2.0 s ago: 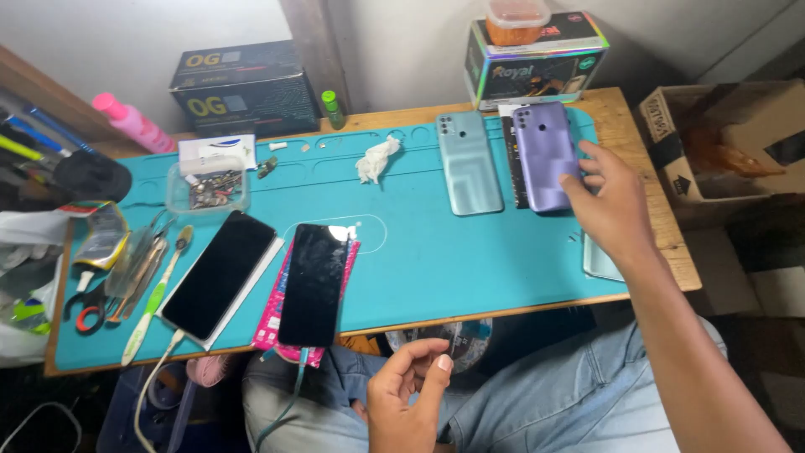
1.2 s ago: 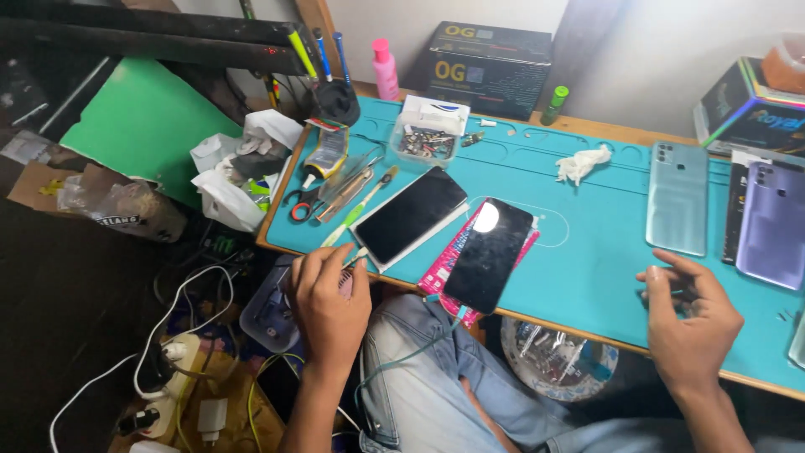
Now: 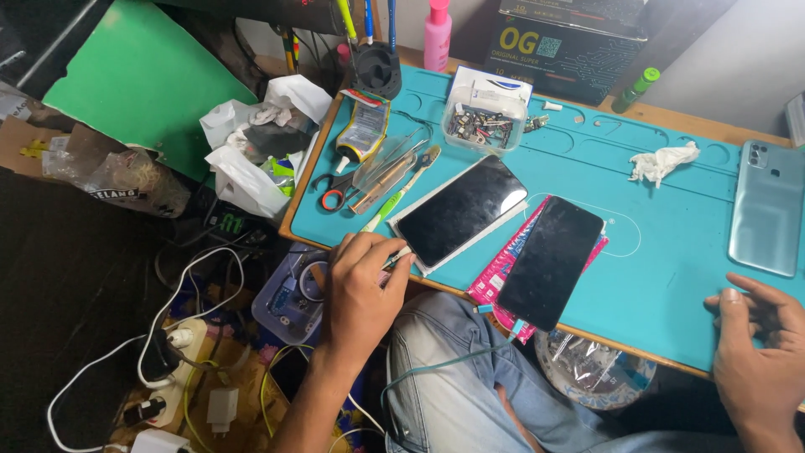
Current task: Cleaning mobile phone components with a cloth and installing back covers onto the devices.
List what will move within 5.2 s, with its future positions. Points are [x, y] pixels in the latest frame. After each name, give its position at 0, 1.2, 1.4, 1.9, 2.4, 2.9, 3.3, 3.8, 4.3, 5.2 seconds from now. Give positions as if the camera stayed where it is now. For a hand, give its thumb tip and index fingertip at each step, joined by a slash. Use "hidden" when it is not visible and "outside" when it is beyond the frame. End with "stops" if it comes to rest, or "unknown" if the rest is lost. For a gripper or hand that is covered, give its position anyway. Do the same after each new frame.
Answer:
black smartphone with exposed battery: [462, 210] [462, 210] [462, 210] [473, 201] [619, 330] outside [740, 448] outside outside outside
white charging cable: [394, 258] [347, 281] [283, 326] stops
left hand: [409, 255]/[406, 247] [376, 274]/[370, 261] [458, 249]/[437, 202] [467, 240]/[444, 184] [605, 329]/[653, 337] [714, 445]/[712, 436] [622, 385]/[621, 398] [560, 385]/[563, 388] [727, 320]/[729, 282] [673, 450]/[687, 418]
right hand: [733, 289]/[731, 278] [727, 286]/[726, 276] [729, 288]/[726, 276] [730, 297]/[723, 281] [737, 322]/[738, 289] outside/[714, 405] outside/[734, 406] outside outside outside

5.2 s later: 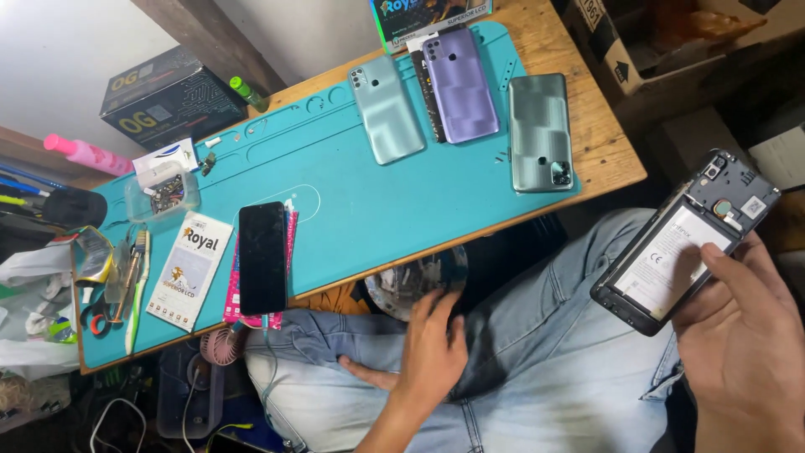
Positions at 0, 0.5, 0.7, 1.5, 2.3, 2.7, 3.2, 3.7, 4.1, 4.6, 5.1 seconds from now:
black smartphone with exposed battery: [686, 242] [718, 260] [704, 256] [705, 254] [686, 254] [462, 284] [408, 276] [375, 287] [380, 289] [385, 292] [388, 293]
white cleaning tissue: hidden hidden [492, 250] [466, 320] [499, 316] [427, 361] [385, 335] [379, 397] [367, 354] [358, 357] [347, 360]
left hand: [457, 319]/[459, 288] [488, 257]/[484, 237] [513, 290]/[513, 272] [451, 301]/[451, 303] [480, 296]/[502, 283] [415, 315]/[424, 306] [353, 335]/[353, 330] [329, 341]/[309, 368] [331, 341]/[331, 341] [321, 333]/[321, 335] [342, 345]/[343, 332]
right hand: [711, 250]/[719, 213] [750, 269]/[759, 234] [735, 261]/[741, 225] [740, 257]/[754, 223] [719, 259]/[716, 214] [457, 338]/[447, 293] [398, 307]/[405, 308] [369, 329]/[373, 330] [374, 325]/[373, 326] [383, 328]/[377, 323] [387, 323]/[387, 320]

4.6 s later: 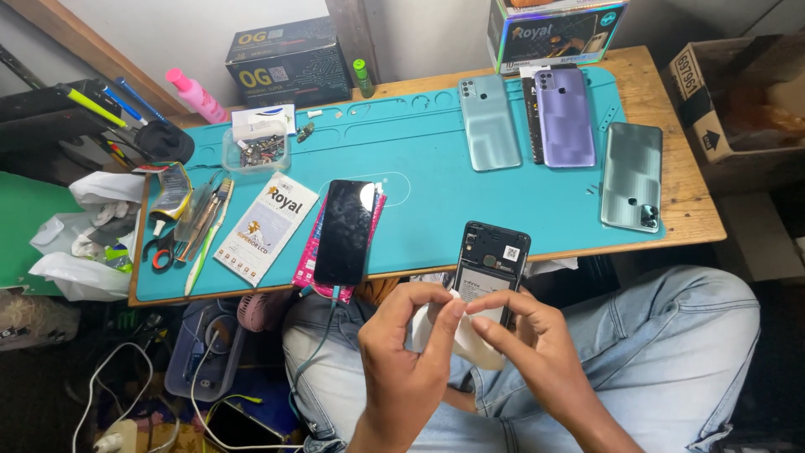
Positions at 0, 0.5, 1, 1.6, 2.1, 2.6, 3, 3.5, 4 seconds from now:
black smartphone with exposed battery: [488, 283] [489, 285] [493, 284] [505, 304] [512, 297] [521, 289] [537, 283] [520, 286] [501, 306]
white cleaning tissue: [463, 337] [447, 339] [464, 366] [466, 335] [486, 294] [485, 297] [481, 345] [488, 319] [447, 316]
left hand: [453, 302]/[449, 305] [462, 320]/[471, 307] [459, 317]/[461, 309] [460, 302]/[466, 284] [475, 264]/[484, 253] [484, 267]/[474, 261] [483, 308]/[495, 296] [487, 316]/[491, 302] [460, 300]/[463, 282]
right hand: [478, 318]/[467, 313] [481, 313]/[475, 312] [482, 310]/[473, 308] [502, 295]/[502, 259] [505, 296]/[501, 264] [517, 300]/[559, 226] [511, 303]/[503, 309] [494, 312]/[494, 323] [491, 315]/[539, 224]

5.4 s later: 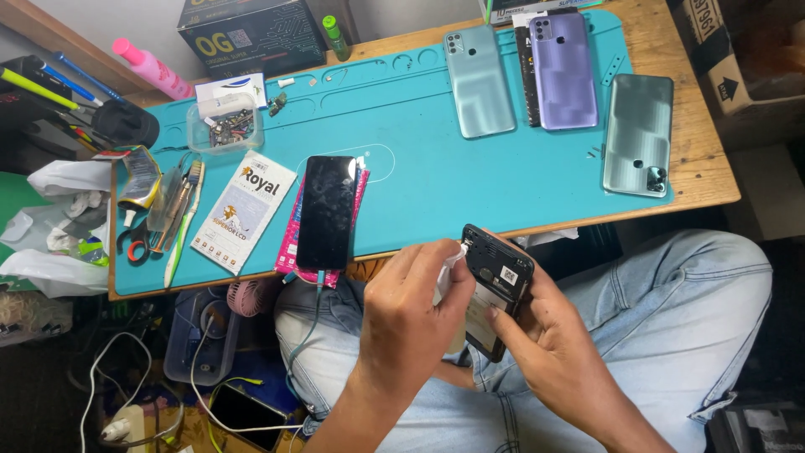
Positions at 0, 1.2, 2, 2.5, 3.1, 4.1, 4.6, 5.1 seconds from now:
black smartphone with exposed battery: [493, 292] [482, 286] [480, 285] [484, 290] [483, 291] [478, 286] [495, 293] [491, 291]
white cleaning tissue: [448, 277] [457, 315] [460, 315] [438, 289] [437, 282] [455, 355] [444, 326] [214, 234]
left hand: [449, 256]/[457, 253] [435, 257]/[445, 259] [440, 265]/[446, 266] [432, 252]/[439, 253] [433, 254]/[441, 251] [426, 263]/[434, 257] [421, 253]/[420, 257] [198, 200]/[156, 164]
right hand: [484, 306]/[481, 236] [479, 301]/[472, 235] [489, 311]/[464, 246] [480, 304]/[470, 233] [481, 307]/[465, 240] [482, 306]/[458, 245] [496, 300]/[495, 244] [501, 284]/[494, 240]

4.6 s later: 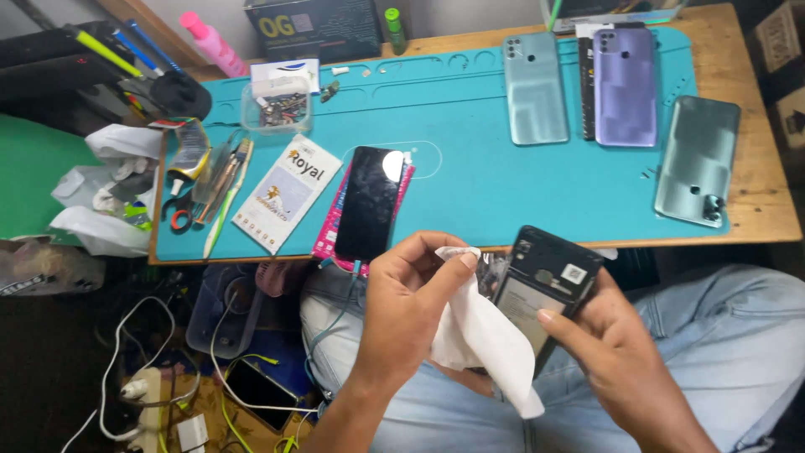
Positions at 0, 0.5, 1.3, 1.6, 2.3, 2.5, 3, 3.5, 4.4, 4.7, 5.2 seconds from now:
black smartphone with exposed battery: [538, 303] [531, 301] [541, 288] [566, 295] [547, 280] [554, 274] [522, 246] [524, 239] [449, 209] stops
white cleaning tissue: [482, 330] [259, 212] stops
purple phone back cover: [625, 87] [625, 87] [625, 87] [625, 87] [625, 87] [625, 87] [625, 87] [625, 87] [625, 87] [628, 81] [605, 124]
left hand: [472, 254]/[470, 258] [249, 176]/[215, 137] [521, 307]/[520, 274] [548, 321]/[542, 283] [540, 327]/[519, 281] [557, 323]/[544, 262] [558, 303]/[478, 217] [550, 282]/[487, 204] [468, 252]/[443, 204] [472, 250]/[444, 204] [434, 223]/[420, 199]
right hand: [540, 311]/[542, 254] [544, 295]/[537, 249] [566, 275]/[562, 255] [582, 261]/[584, 259] [571, 278]/[562, 235] [569, 275]/[556, 237] [540, 251]/[550, 214] [541, 251]/[551, 216] [634, 109]/[682, 66] [587, 113]/[662, 58] [607, 166]/[626, 89]

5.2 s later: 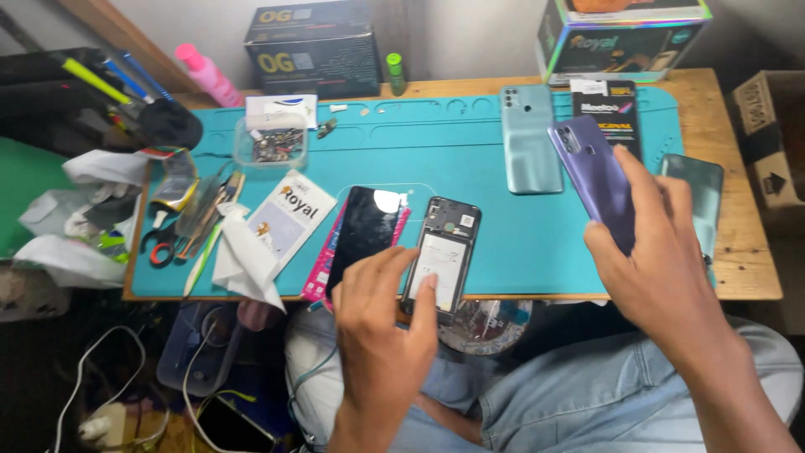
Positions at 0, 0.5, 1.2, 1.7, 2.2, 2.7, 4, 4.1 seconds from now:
white cleaning tissue: [247, 259] [246, 249] [359, 336] [439, 369] [454, 383] [496, 372] [466, 364] [473, 367]
purple phone back cover: [599, 186] [520, 311] [529, 345] [554, 354] [570, 358] [593, 310] [555, 343] [551, 342]
left hand: [430, 277]/[416, 253] [242, 221]/[213, 215] [360, 293]/[375, 272] [462, 317]/[462, 317] [480, 353]/[472, 330] [523, 347]/[535, 343] [503, 347]/[503, 330] [499, 349]/[510, 326]
right hand: [601, 228]/[619, 153] [562, 329]/[517, 246] [574, 340]/[507, 295] [603, 354]/[540, 282] [627, 349]/[527, 308] [540, 343]/[529, 308] [603, 331]/[551, 283] [602, 337]/[553, 288]

